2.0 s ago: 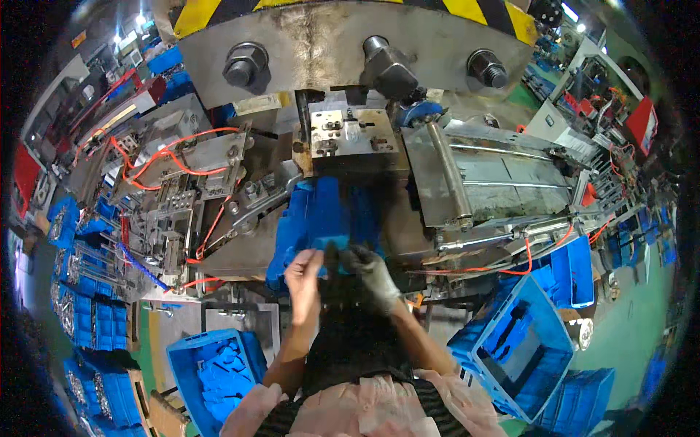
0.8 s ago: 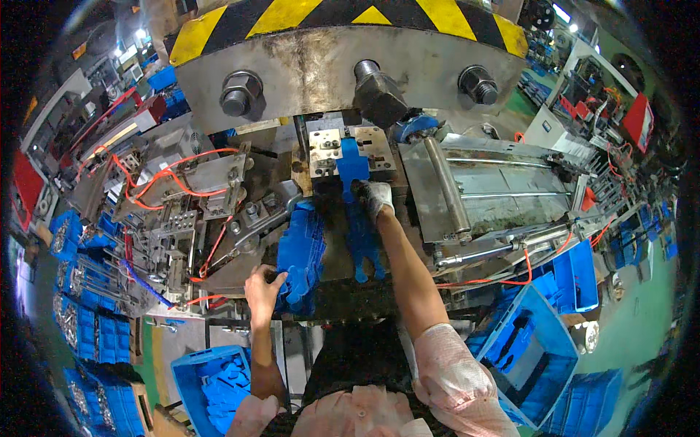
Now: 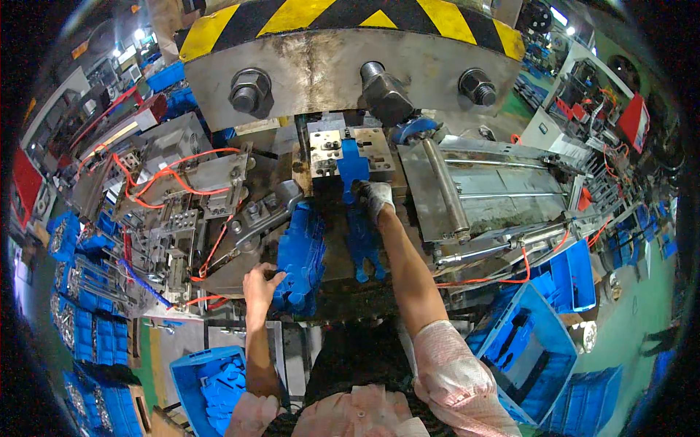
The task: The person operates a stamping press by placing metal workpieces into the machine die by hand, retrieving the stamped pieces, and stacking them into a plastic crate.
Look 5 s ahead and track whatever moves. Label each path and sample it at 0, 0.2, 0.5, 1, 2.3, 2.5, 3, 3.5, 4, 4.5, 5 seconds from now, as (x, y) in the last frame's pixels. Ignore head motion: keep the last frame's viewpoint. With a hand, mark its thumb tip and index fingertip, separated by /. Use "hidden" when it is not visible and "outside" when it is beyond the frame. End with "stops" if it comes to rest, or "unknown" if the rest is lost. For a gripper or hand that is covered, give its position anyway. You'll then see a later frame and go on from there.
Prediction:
blue flat metal workpiece: (352, 169) (345, 172) (330, 180) (386, 170) (366, 241) (366, 241) (366, 241) (366, 241) (366, 241) hidden hidden
blue flat metal workpiece: (295, 256) (289, 259) (277, 263) (319, 248) (365, 167) (356, 168) (354, 168) (349, 170) (342, 184) (365, 226) (364, 232)
blue flat metal workpiece: hidden hidden hidden hidden (301, 252) (301, 252) (301, 252) (293, 257) (287, 261) (280, 256) (338, 244)
left hand: (282, 276)/(274, 271) (274, 280)/(267, 273) (262, 279)/(259, 281) (300, 271)/(299, 272) (293, 275)/(279, 260) (287, 277)/(275, 266) (286, 275)/(276, 269) (277, 279)/(271, 273) (271, 281)/(270, 285) (267, 285)/(270, 289) (327, 276)/(329, 276)
right hand: (354, 187)/(356, 193) (348, 189)/(351, 195) (342, 188)/(342, 194) (391, 181)/(389, 182) (374, 188)/(374, 193) (360, 186)/(361, 192) (360, 187)/(361, 193) (355, 187)/(357, 193) (354, 187)/(353, 190) (381, 251)/(378, 246) (348, 278)/(344, 268)

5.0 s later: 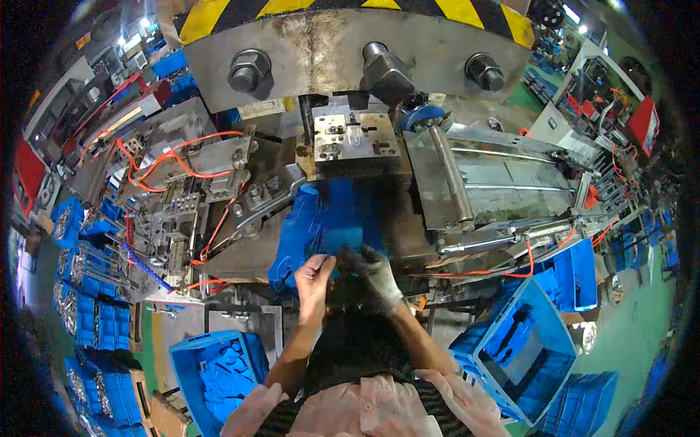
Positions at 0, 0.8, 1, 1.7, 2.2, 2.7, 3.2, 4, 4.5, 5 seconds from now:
blue flat metal workpiece: (342, 228) (363, 153) (363, 154) (361, 154) (356, 167) (369, 193) (367, 207) (365, 230) stops
blue flat metal workpiece: hidden (301, 239) (301, 239) (301, 239) (293, 242) (281, 247) (333, 231) (355, 154) (357, 155) (363, 153)
left hand: (331, 260)/(333, 261) (287, 261)/(276, 255) (288, 259)/(277, 253) (284, 260)/(275, 252) (281, 259)/(280, 264) (270, 267)/(273, 269) (324, 253)/(319, 265) (282, 263)/(271, 255) (282, 260)/(274, 255) (285, 257)/(274, 245)
right hand: (352, 264)/(348, 254) (367, 171)/(367, 176) (367, 168)/(367, 175) (364, 165)/(363, 175) (365, 160)/(365, 160) (387, 226)/(383, 214) (355, 272)/(352, 255) (361, 171)/(361, 178) (361, 172)/(364, 179) (366, 166)/(368, 176)

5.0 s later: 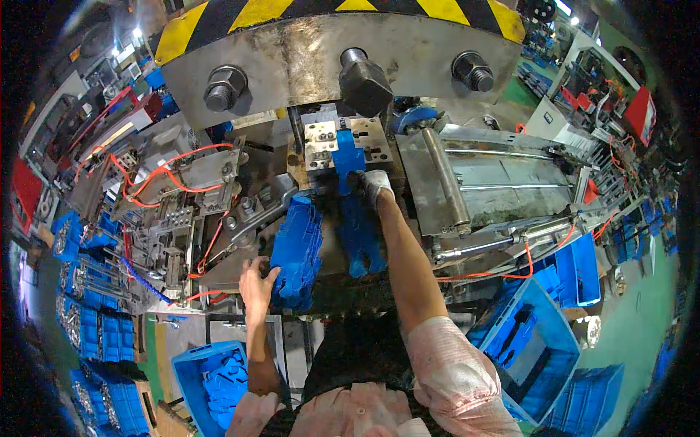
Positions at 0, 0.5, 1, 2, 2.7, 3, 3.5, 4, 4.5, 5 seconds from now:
blue flat metal workpiece: (349, 161) (341, 162) (335, 175) (347, 240) (347, 240) (347, 240) (347, 240) (347, 240) (347, 240) hidden
blue flat metal workpiece: (293, 249) (285, 255) (291, 263) (308, 247) (341, 162) (347, 161) (332, 164) (330, 166) (346, 168) (357, 239)
left hand: (276, 271)/(264, 259) (272, 272)/(273, 278) (280, 276)/(283, 281) (298, 265)/(300, 270) (280, 277)/(263, 266) (284, 270)/(266, 261) (273, 274)/(260, 267) (268, 267)/(265, 266) (281, 272)/(286, 274) (279, 273)/(283, 275)
right hand: (353, 173)/(356, 182) (349, 176)/(353, 185) (351, 184)/(350, 187) (372, 274)/(371, 255) (349, 178)/(351, 185) (356, 177)/(359, 184) (340, 180)/(344, 185) (347, 177)/(347, 182) (361, 175)/(362, 176) (381, 255)/(382, 246)

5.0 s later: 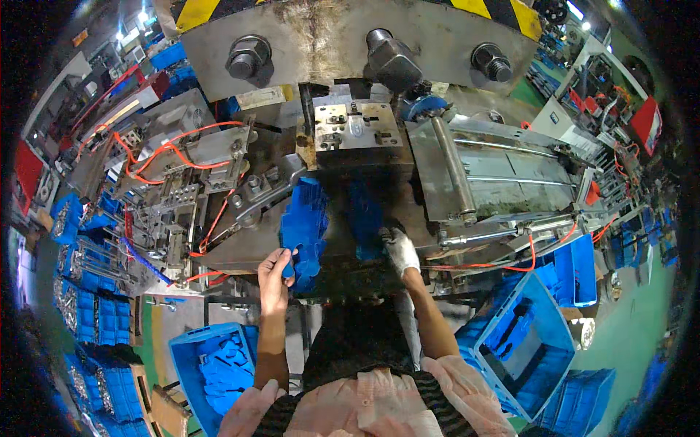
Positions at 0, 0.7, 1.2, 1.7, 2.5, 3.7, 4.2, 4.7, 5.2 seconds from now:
blue flat metal workpiece: (302, 229) (359, 144) (362, 143) (373, 142) (355, 148) (364, 220) stops
blue flat metal workpiece: hidden (298, 230) (298, 227) (307, 227) (286, 241) (352, 144) (364, 142) (360, 142) (336, 160)
blue flat metal workpiece: hidden hidden hidden hidden hidden (296, 229) (296, 229) (296, 230) (295, 243)
left hand: (287, 252)/(290, 255) (292, 253)/(275, 238) (301, 247)/(272, 233) (303, 255)/(284, 236) (275, 257)/(276, 262) (286, 256)/(272, 244) (286, 250)/(276, 244) (286, 250)/(283, 249) (294, 255)/(296, 258)
right hand: (387, 240)/(389, 231) (361, 161)/(361, 167) (362, 161)/(364, 166) (371, 162)/(380, 170) (368, 164)/(365, 166) (364, 160)/(363, 165) (369, 160)/(371, 163) (363, 161)/(370, 163) (370, 155)/(367, 157)

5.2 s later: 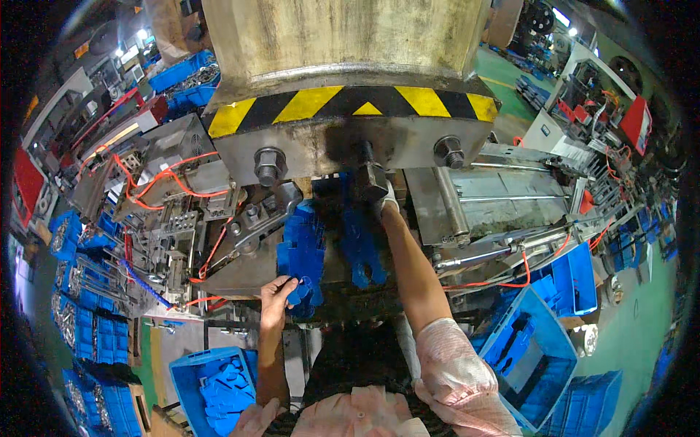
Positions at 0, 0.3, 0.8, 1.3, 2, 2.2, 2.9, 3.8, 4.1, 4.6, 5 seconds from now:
blue flat metal workpiece: (348, 185) (363, 178) (381, 246) (381, 246) (381, 246) (381, 246) (381, 246) (381, 246) (381, 246) hidden hidden
blue flat metal workpiece: (305, 264) (317, 259) (319, 253) (381, 184) (373, 167) (355, 171) (359, 170) (392, 174) (382, 185) (381, 244) (381, 244)
blue flat metal workpiece: hidden hidden hidden hidden (311, 248) (297, 257) (299, 253) (331, 251) (308, 257) (328, 250) (375, 171)
left hand: (304, 276)/(305, 279) (305, 276)/(307, 279) (301, 273)/(303, 276) (303, 265)/(291, 255) (301, 266)/(288, 258) (287, 274)/(275, 268) (290, 273)/(280, 267) (312, 273)/(312, 277) (293, 278)/(296, 279) (319, 272)/(321, 276) (303, 268)/(286, 252)
right hand: (381, 178)/(378, 181) (380, 181)/(378, 183) (398, 261)/(401, 243) (373, 207)/(370, 210) (377, 183)/(377, 186) (361, 185)/(360, 188) (367, 190)/(369, 193) (396, 189)/(396, 188) (393, 209)/(389, 208) (378, 284)/(378, 268) (381, 189)/(382, 194)

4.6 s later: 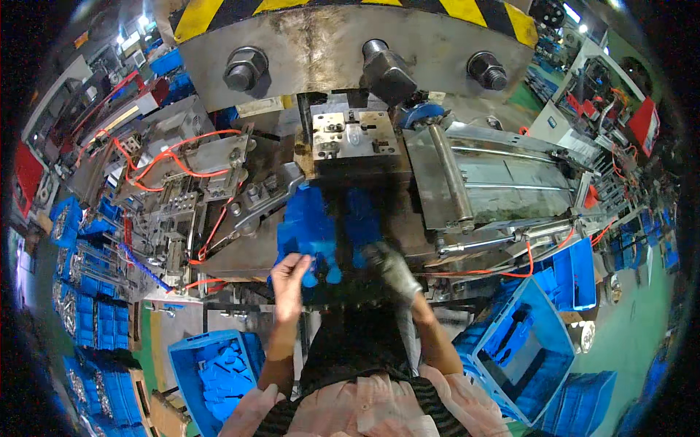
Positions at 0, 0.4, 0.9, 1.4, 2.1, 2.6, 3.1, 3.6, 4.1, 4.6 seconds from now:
blue flat metal workpiece: (316, 234) (364, 154) (362, 150) (372, 149) (365, 159) (365, 229) stops
blue flat metal workpiece: hidden (299, 235) (299, 234) (302, 234) (316, 245) (312, 241) (351, 190) (356, 155) (349, 155) (361, 152)
left hand: (309, 258)/(312, 262) (294, 255)/(276, 239) (290, 251)/(273, 241) (282, 256)/(271, 252) (293, 262)/(294, 265) (296, 258)/(298, 258) (313, 242)/(309, 238) (291, 252)/(275, 242) (285, 254)/(273, 246) (292, 250)/(279, 242)
right hand: (369, 269)/(369, 253) (371, 173)/(372, 178) (365, 167)/(366, 174) (362, 169)/(362, 175) (366, 166)/(362, 166) (387, 245)/(391, 230) (368, 216)/(362, 213) (362, 172)/(363, 178) (356, 173)/(355, 174) (368, 170)/(369, 178)

